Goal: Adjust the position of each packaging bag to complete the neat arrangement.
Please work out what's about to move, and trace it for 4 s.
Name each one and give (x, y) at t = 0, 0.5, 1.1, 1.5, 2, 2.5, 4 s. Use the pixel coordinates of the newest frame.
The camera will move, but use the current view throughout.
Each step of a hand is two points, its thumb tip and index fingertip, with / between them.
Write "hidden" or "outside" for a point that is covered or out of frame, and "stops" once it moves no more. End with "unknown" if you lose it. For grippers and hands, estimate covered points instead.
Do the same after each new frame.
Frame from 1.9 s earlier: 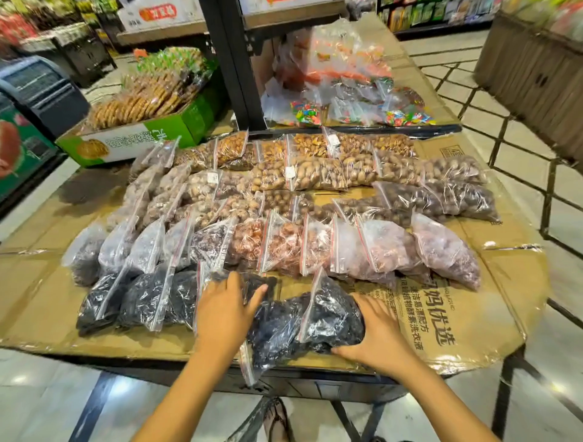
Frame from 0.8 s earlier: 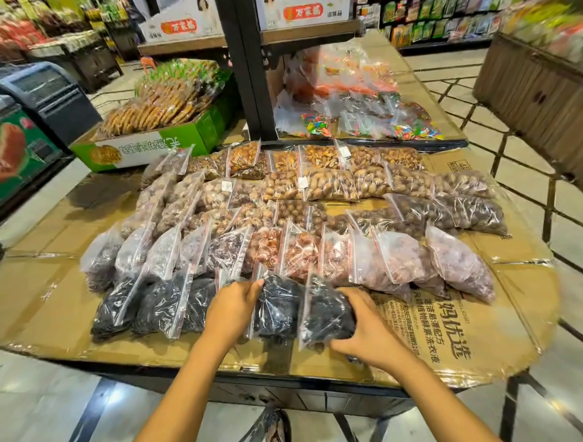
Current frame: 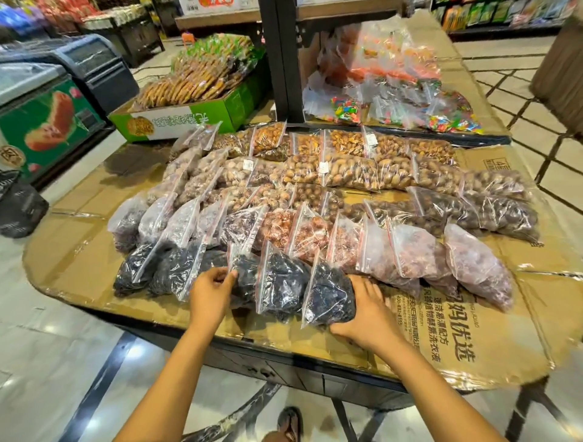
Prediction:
bag of black dried fruit: (329, 295) (341, 303) (337, 303) (343, 320) stops
bag of black dried fruit: (243, 278) (257, 281) stops
bag of pink dried fruit: (478, 265) (478, 265) (478, 265) (468, 259) (444, 267) (451, 273) (481, 270)
bag of pink dried fruit: (419, 255) (419, 255) (419, 255) (419, 255) (420, 258) (418, 257) (426, 265)
left hand: (235, 269)/(231, 274) (239, 255)/(234, 262) (238, 235)/(235, 245) (430, 258)/(388, 214) (427, 284)/(409, 232) (439, 265)/(395, 224) (336, 229)/(330, 231)
right hand: (325, 322)/(348, 269) (321, 325)/(343, 274) (319, 327)/(344, 271) (461, 289)/(469, 250) (488, 294)/(470, 247) (499, 300)/(470, 247) (371, 231)/(375, 207)

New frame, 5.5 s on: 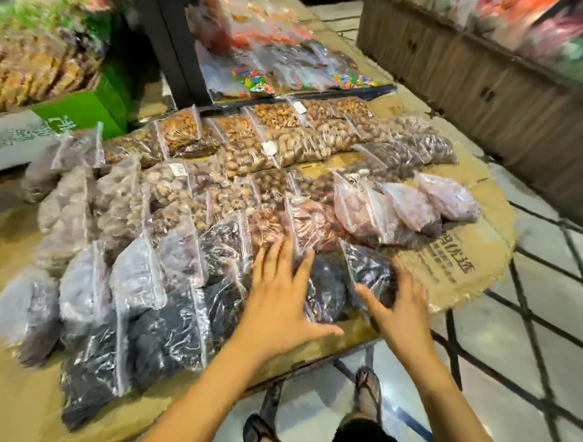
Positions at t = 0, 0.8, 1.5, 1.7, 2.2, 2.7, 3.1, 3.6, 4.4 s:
bag of black dried fruit: (226, 310) (226, 310) (233, 310) (241, 309) stops
bag of black dried fruit: (170, 335) (170, 335) (168, 336) (176, 326) (169, 334) (142, 332) stops
bag of black dried fruit: (94, 369) (94, 369) (117, 364) (113, 361) (135, 358) (101, 376) stops
bag of grey-purple dried fruit: (29, 314) (29, 314) (29, 314) (29, 314) (29, 314) (22, 315) (50, 315) (35, 321) (35, 321)
left hand: (345, 327)/(310, 241) (328, 332)/(309, 246) (92, 436)/(104, 334) (94, 421)/(82, 331) (90, 423)/(99, 342) (4, 377)/outside outside/(13, 282) outside (13, 238)/(16, 189)
right hand: (356, 284)/(389, 262) (377, 266)/(401, 257) (157, 336)/(198, 320) (176, 326)/(210, 316) (181, 335)/(178, 346) (95, 317)/(138, 296) (79, 284)/(104, 281) (78, 259)/(105, 248) (120, 201)/(139, 194)

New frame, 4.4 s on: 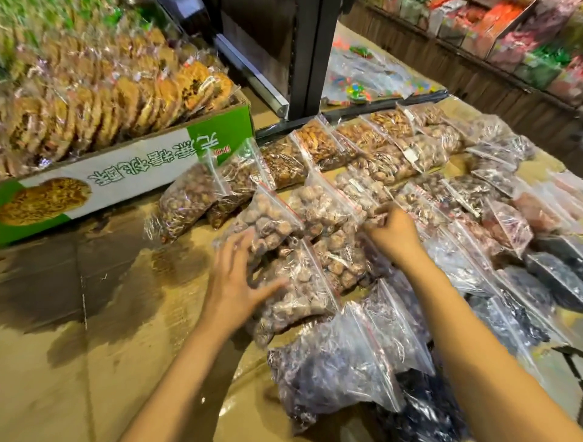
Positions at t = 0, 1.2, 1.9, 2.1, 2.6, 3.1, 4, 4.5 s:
bag of black dried fruit: (497, 312) (497, 312) (497, 312) (497, 312) (502, 309) (518, 320) stops
bag of black dried fruit: (501, 328) (501, 328) (475, 361) (484, 360) (494, 351) (494, 343) stops
bag of black dried fruit: (424, 408) (424, 408) (424, 408) (424, 408) (424, 408) (416, 388) (419, 401) (419, 401)
bag of grey-purple dried fruit: (332, 369) (332, 369) (332, 369) (311, 365) stops
bag of grey-purple dried fruit: (394, 328) (394, 328) (394, 328) (402, 337) (381, 328) (377, 321) stops
bag of round tan nuts: (261, 226) (272, 232) (259, 235) stops
left hand: (288, 280)/(252, 224) (282, 262)/(236, 220) (351, 311)/(300, 246) (442, 389)/(403, 304) (455, 358)/(399, 292) (509, 384)/(476, 319) (423, 270)/(394, 266) (440, 258)/(400, 252)
right hand: (361, 224)/(373, 214) (338, 220)/(353, 205) (450, 343)/(478, 327) (459, 349)/(482, 321) (529, 338)/(527, 314) (496, 277)/(490, 256) (501, 228)/(499, 226) (510, 239)/(501, 235)

